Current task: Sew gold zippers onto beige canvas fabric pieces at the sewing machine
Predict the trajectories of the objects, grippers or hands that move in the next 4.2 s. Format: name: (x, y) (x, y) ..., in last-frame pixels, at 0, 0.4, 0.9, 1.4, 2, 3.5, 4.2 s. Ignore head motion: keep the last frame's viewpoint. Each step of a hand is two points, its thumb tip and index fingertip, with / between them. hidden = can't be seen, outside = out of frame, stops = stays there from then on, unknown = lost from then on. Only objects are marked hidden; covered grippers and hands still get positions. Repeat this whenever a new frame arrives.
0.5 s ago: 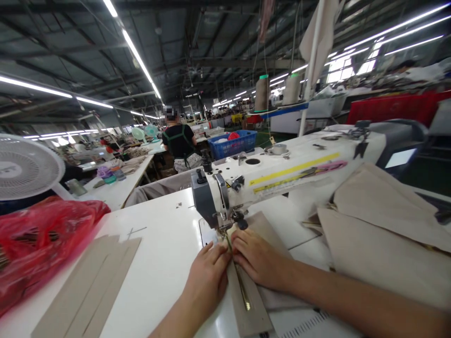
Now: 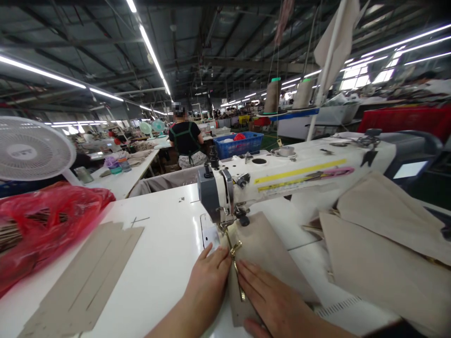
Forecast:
beige canvas piece with gold zipper: (262, 263) (261, 255) (252, 248) (250, 243) (251, 239) (248, 227) (246, 223)
left hand: (224, 266)/(237, 258) (222, 258)/(235, 250) (221, 248)/(232, 245) (220, 247)/(226, 247) (221, 250)/(229, 246) (220, 249)/(228, 247) (221, 239)/(227, 239)
right hand: (245, 328)/(234, 281) (239, 308)/(232, 267) (236, 240)/(233, 236) (233, 227)/(234, 231) (240, 277)/(226, 244) (236, 245)/(226, 239) (232, 237)/(227, 239)

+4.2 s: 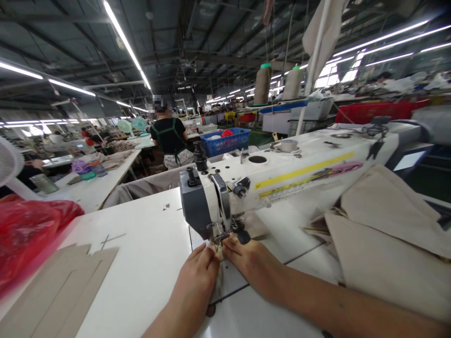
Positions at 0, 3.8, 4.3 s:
beige canvas piece with gold zipper: (243, 233) (276, 279) (274, 277)
left hand: (215, 258)/(223, 256) (218, 271)/(224, 264) (219, 262)/(225, 256)
right hand: (228, 251)/(221, 253) (256, 238)/(259, 240) (235, 255)/(228, 251)

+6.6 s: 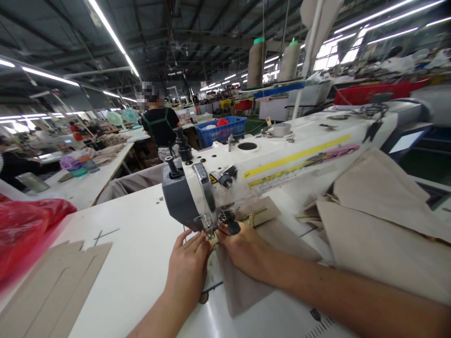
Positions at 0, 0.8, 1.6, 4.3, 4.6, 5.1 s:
beige canvas piece with gold zipper: (261, 255) (259, 254) (272, 273) (387, 253) (414, 271) (414, 271)
beige canvas piece with gold zipper: (381, 185) (381, 185) (381, 185) (381, 185) (392, 168) outside
left hand: (208, 244)/(215, 245) (207, 244)/(213, 245) (210, 271)/(209, 248) unknown
right hand: (224, 239)/(216, 241) (222, 234)/(216, 238) (224, 273)/(227, 235) (417, 290)/(405, 256) outside outside

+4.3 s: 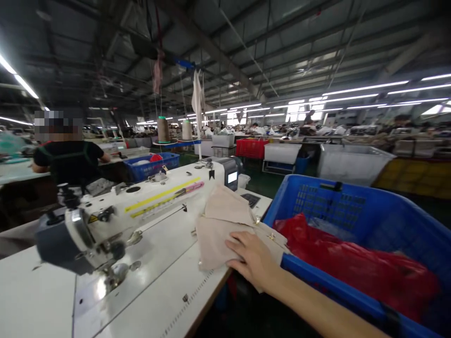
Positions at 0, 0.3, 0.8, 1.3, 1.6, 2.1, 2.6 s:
beige canvas piece with gold zipper: (222, 242) (230, 247) stops
beige canvas piece with gold zipper: (228, 205) (227, 195) outside outside outside (150, 319) (153, 330)
right hand: (230, 257)/(226, 240) (243, 194)/(241, 199) outside (146, 326)/(152, 325) (154, 292)/(159, 294) (146, 289)/(147, 283) (120, 326)/(111, 308)

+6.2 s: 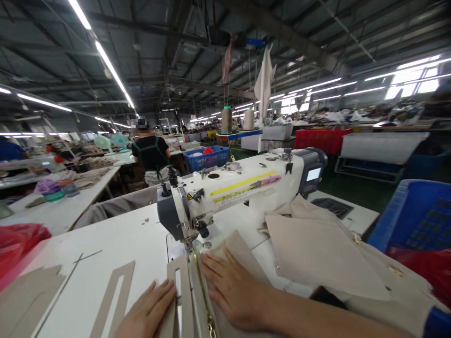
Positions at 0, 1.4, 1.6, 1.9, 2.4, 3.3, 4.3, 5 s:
beige canvas piece with gold zipper: (233, 286) (233, 289) (234, 290) (240, 303) (236, 294) (227, 272) (229, 278) (227, 262)
beige slotted facing strip: hidden (197, 312) (196, 310) (206, 325) (211, 313) (207, 293) (207, 298) (201, 276)
right hand: (210, 295)/(199, 266) (209, 300)/(198, 268) (210, 303)/(201, 265) (214, 305)/(200, 274) (216, 290)/(198, 268) (214, 279)/(195, 257) (212, 278)/(195, 253) (206, 304)/(197, 278)

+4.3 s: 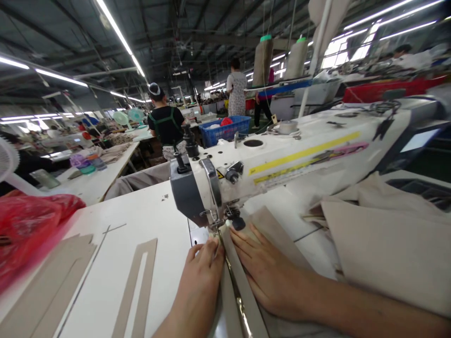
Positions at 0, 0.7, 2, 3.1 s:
beige canvas piece with gold zipper: (266, 277) (262, 255) (249, 233) (251, 225)
beige slotted facing strip: (237, 291) (228, 267) (220, 238) (216, 232)
left hand: (217, 263)/(229, 248) (209, 260)/(225, 246) (210, 250)/(221, 247) unknown
right hand: (243, 272)/(220, 241) (238, 305)/(224, 271) (231, 265)/(225, 267) (225, 247)/(213, 248)

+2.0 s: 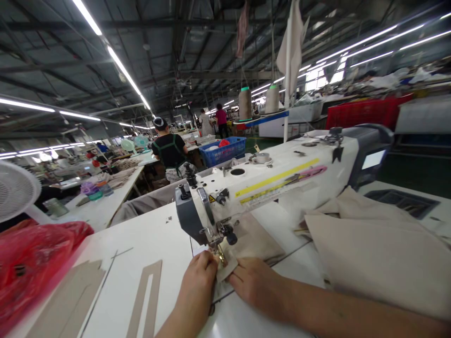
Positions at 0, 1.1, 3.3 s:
right hand: (232, 281)/(227, 284) (225, 264)/(215, 265) (235, 257)/(231, 262)

